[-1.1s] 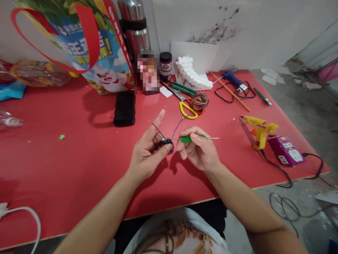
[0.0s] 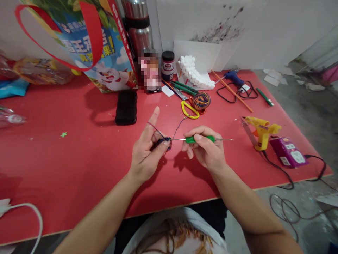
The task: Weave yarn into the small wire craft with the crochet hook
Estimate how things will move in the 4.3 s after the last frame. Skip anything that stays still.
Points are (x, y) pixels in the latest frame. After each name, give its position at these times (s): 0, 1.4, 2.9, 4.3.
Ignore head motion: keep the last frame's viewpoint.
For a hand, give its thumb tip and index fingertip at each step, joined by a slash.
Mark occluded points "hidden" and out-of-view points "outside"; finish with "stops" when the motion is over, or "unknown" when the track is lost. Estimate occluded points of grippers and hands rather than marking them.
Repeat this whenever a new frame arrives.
green-handled crochet hook: (200, 140) (207, 147) (198, 156) (202, 154)
small multicolored yarn and wire craft: (163, 143) (167, 147) (165, 146) (166, 162)
left hand: (169, 142)/(157, 111) (173, 148)/(164, 114) (169, 143)/(166, 113) (171, 162)/(184, 128)
right hand: (193, 135)/(187, 135) (198, 143)/(191, 144) (188, 151)/(177, 148) (194, 152)/(187, 152)

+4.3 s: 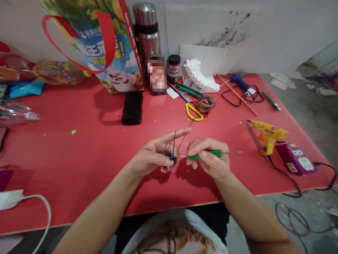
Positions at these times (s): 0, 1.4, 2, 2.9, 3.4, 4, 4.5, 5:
green-handled crochet hook: (205, 155) (197, 146) (201, 146) (209, 148) (198, 141) (196, 137) (203, 147) (213, 126)
small multicolored yarn and wire craft: (170, 162) (173, 148) (175, 151) (174, 153) (179, 151) (176, 142) (175, 143) (184, 126)
left hand: (175, 163)/(188, 130) (184, 159)/(170, 112) (188, 161)/(166, 111) (183, 157)/(172, 115) (186, 160)/(178, 116) (184, 148)/(178, 123) (188, 153)/(182, 118) (161, 119)/(167, 119)
right hand: (198, 153)/(191, 153) (194, 143)/(187, 139) (198, 142)/(191, 143) (200, 146)/(195, 147) (196, 136)/(191, 138) (194, 133)/(190, 130) (182, 146)/(190, 142) (191, 124)/(200, 119)

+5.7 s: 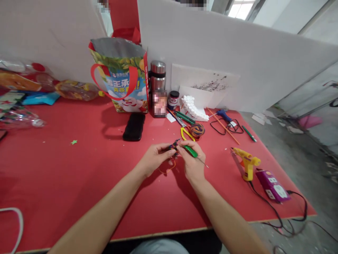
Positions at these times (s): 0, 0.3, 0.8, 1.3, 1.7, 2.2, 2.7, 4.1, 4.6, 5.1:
small multicolored yarn and wire craft: (173, 148) (172, 147) (170, 148) (168, 151) (172, 148) (172, 148) (173, 151) (170, 159) (169, 158) (169, 155)
left hand: (178, 151)/(177, 151) (174, 146)/(173, 150) (172, 142)/(173, 145) (171, 143)/(169, 147) (173, 144)/(170, 144) (172, 144)/(172, 146) (175, 152)/(168, 147) (176, 159)/(176, 157) (176, 159)/(177, 153) (176, 159)/(176, 146)
right hand: (178, 146)/(181, 145) (178, 147)/(184, 144) (176, 150)/(181, 147) (174, 152)/(180, 147) (175, 150)/(182, 145) (184, 146)/(181, 146) (185, 145)/(182, 143) (179, 149)/(178, 147) (185, 149)/(183, 149) (186, 150)/(184, 150)

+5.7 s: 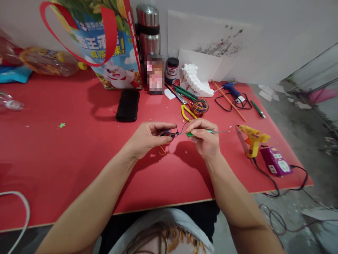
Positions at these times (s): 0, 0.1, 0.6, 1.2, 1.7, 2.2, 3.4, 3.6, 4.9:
green-handled crochet hook: (200, 133) (200, 134) (195, 140) (182, 144) (186, 147) (198, 135) (189, 136) (188, 137) (190, 131)
small multicolored yarn and wire craft: (167, 135) (167, 135) (166, 131) (165, 126) (162, 129) (165, 135) (169, 138) (169, 144) (172, 130)
left hand: (176, 139)/(176, 126) (176, 139)/(176, 126) (175, 136)/(173, 122) (173, 126)/(169, 113) (169, 129)/(164, 103) (170, 136)/(173, 110) (174, 147)/(178, 135) (168, 133)/(175, 139) (178, 135)/(179, 127)
right hand: (191, 131)/(188, 131) (191, 131)/(188, 131) (184, 134)/(177, 135) (174, 139)/(166, 133) (178, 140)/(169, 136) (190, 132)/(187, 132) (185, 131)/(181, 132) (185, 134)/(182, 135) (187, 127)/(184, 128)

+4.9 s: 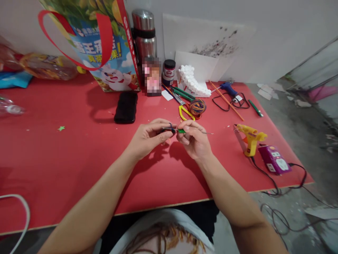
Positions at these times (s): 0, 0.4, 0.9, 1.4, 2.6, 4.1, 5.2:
green-handled crochet hook: (186, 131) (185, 131) (185, 129) (184, 130) (184, 134) (198, 136) (189, 135)
small multicolored yarn and wire craft: (168, 131) (165, 129) (165, 128) (165, 128) (164, 131) (161, 136) (168, 139)
left hand: (174, 135)/(175, 127) (173, 130)/(168, 122) (172, 127)/(170, 122) (170, 126)/(167, 123) (173, 129)/(164, 111) (168, 140)/(172, 123) (176, 141)/(178, 123)

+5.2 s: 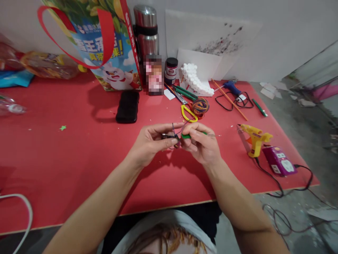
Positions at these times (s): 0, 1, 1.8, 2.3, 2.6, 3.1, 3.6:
green-handled crochet hook: (193, 135) (190, 132) (196, 137) (205, 139) (207, 137) (208, 137) (195, 152)
small multicolored yarn and wire craft: (171, 140) (168, 133) (175, 145) (177, 150) (175, 147) (174, 143) (171, 134)
left hand: (180, 141)/(181, 124) (176, 131)/(170, 109) (182, 149)/(188, 127) (179, 158)/(191, 133) (179, 156)/(190, 130) (180, 149)/(186, 126) (178, 135)/(176, 117)
right hand: (190, 129)/(185, 132) (186, 127)/(181, 126) (195, 128)/(191, 136) (200, 133)/(196, 140) (200, 131)/(196, 139) (198, 131)/(194, 137) (184, 145)/(178, 144)

